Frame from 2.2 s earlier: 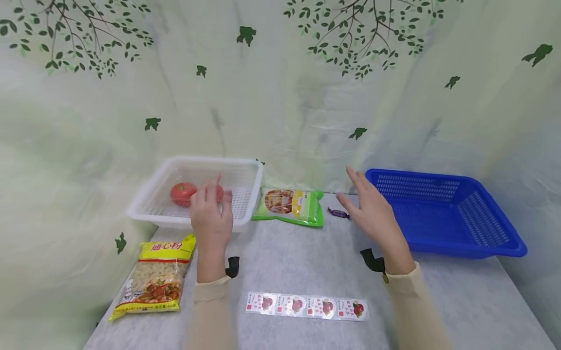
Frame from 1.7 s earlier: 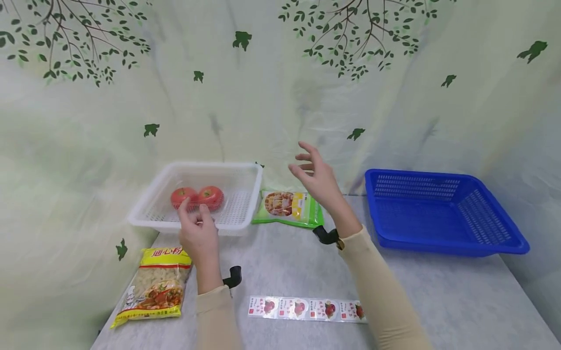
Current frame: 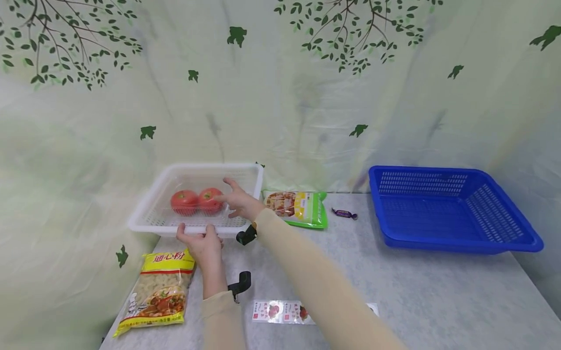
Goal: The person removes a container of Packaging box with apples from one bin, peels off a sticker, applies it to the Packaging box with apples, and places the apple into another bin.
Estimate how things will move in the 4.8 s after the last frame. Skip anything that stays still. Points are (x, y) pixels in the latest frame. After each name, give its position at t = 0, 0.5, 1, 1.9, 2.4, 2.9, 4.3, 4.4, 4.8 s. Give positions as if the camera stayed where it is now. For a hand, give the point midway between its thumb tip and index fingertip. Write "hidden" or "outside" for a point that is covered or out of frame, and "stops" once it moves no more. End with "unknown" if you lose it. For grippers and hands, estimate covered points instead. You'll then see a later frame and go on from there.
clear plastic box with two apples: (197, 200) (199, 199) (198, 201) (194, 189) (199, 180) (219, 174) (300, 230) (304, 234) (309, 247)
left hand: (187, 225) (187, 225) (187, 226) (188, 224) (188, 224) (188, 224) (253, 217) (259, 221) (266, 237)
right hand: (211, 189) (211, 190) (209, 194) (211, 184) (219, 175) (243, 169) (331, 219) (335, 223) (338, 236)

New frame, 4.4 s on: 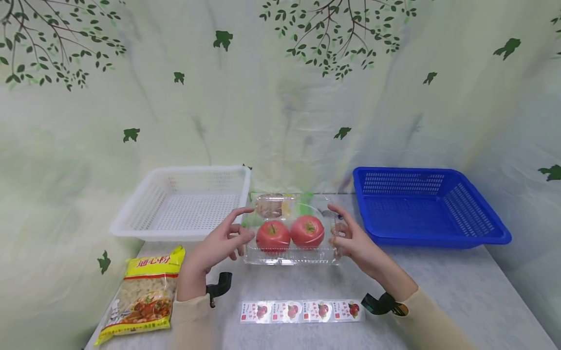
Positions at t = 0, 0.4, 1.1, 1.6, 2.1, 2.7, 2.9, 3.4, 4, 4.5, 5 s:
clear plastic box with two apples: (290, 233) (295, 246) (297, 250) stops
strip of apple stickers: (302, 311) (302, 311) (302, 311) (302, 311) (302, 311) (302, 311) (302, 311) (302, 310) (304, 314) (311, 305) (312, 305)
single apple label sticker: (348, 310) (348, 310) (348, 310) (348, 310) (348, 310) (348, 310) (348, 310) (347, 309) (348, 309) (354, 285) (338, 260)
left hand: (246, 223) (254, 238) (256, 241) (257, 244) (251, 240) (237, 259) (247, 290) (246, 307) (249, 307) (248, 317) (309, 281)
right hand: (321, 223) (324, 235) (324, 239) (324, 240) (328, 239) (346, 288) (343, 300) (345, 307) (347, 304) (350, 281) (332, 252)

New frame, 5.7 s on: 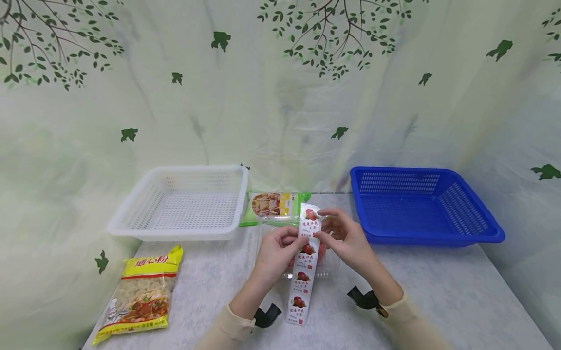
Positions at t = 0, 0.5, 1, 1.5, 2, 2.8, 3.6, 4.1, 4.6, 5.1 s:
strip of apple stickers: (304, 264) (305, 261) (308, 265) (310, 266) (311, 267) (313, 266) (310, 262) (299, 256) (333, 315) (314, 305)
single apple label sticker: (310, 220) (312, 217) (311, 223) (311, 233) (310, 236) (315, 225) (319, 219) (345, 211) stops
left hand: (299, 237) (295, 234) (299, 235) (301, 237) (301, 238) (302, 237) (300, 239) (300, 244) (338, 302) (323, 299)
right hand: (309, 224) (306, 227) (302, 235) (303, 237) (302, 238) (304, 238) (321, 227) (353, 209) stops

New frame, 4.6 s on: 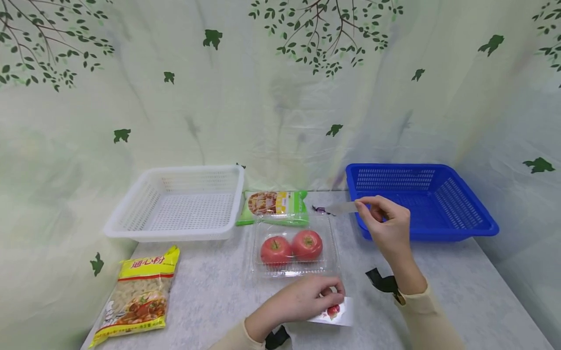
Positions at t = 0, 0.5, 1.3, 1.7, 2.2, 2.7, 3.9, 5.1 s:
strip of apple stickers: (329, 312) (310, 303) (324, 310) (332, 298) (327, 303) (316, 303) (308, 300) (308, 300)
single apple label sticker: (341, 208) (339, 208) (337, 209) (338, 209) (337, 209) (336, 209) (327, 213) (309, 227)
left hand: (334, 299) (319, 296) (321, 307) (327, 292) (314, 304) (318, 315) (317, 248) (298, 226)
right hand: (349, 205) (347, 205) (343, 206) (344, 206) (343, 206) (341, 207) (331, 213) (311, 220)

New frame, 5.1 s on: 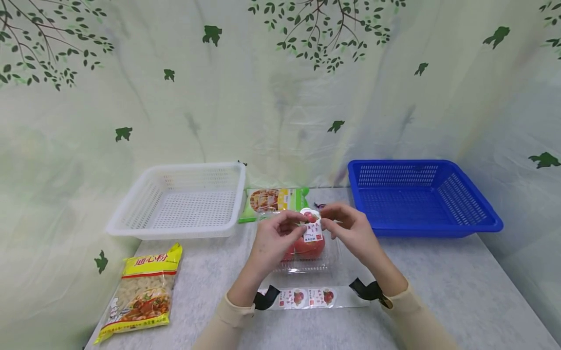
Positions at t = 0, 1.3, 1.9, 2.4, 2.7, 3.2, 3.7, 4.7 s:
single apple label sticker: (311, 225) (298, 229) (297, 231) stops
left hand: (299, 224) (285, 227) (282, 231) (283, 231) (283, 231) (288, 234) (290, 236) (292, 248)
right hand: (313, 217) (294, 224) (292, 229) (290, 230) (291, 230) (292, 230) (292, 230) (289, 243)

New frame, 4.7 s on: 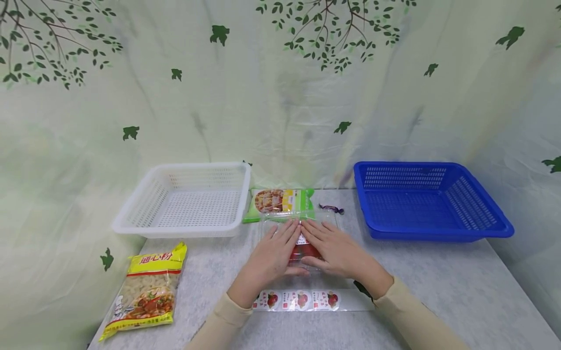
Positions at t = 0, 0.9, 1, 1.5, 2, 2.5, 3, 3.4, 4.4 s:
left hand: (297, 249) (296, 253) (298, 248) (298, 246) (296, 248) (296, 261) (288, 258) (266, 231) (266, 242)
right hand: (293, 244) (297, 256) (296, 251) (295, 248) (298, 246) (298, 262) (302, 260) (320, 231) (323, 238)

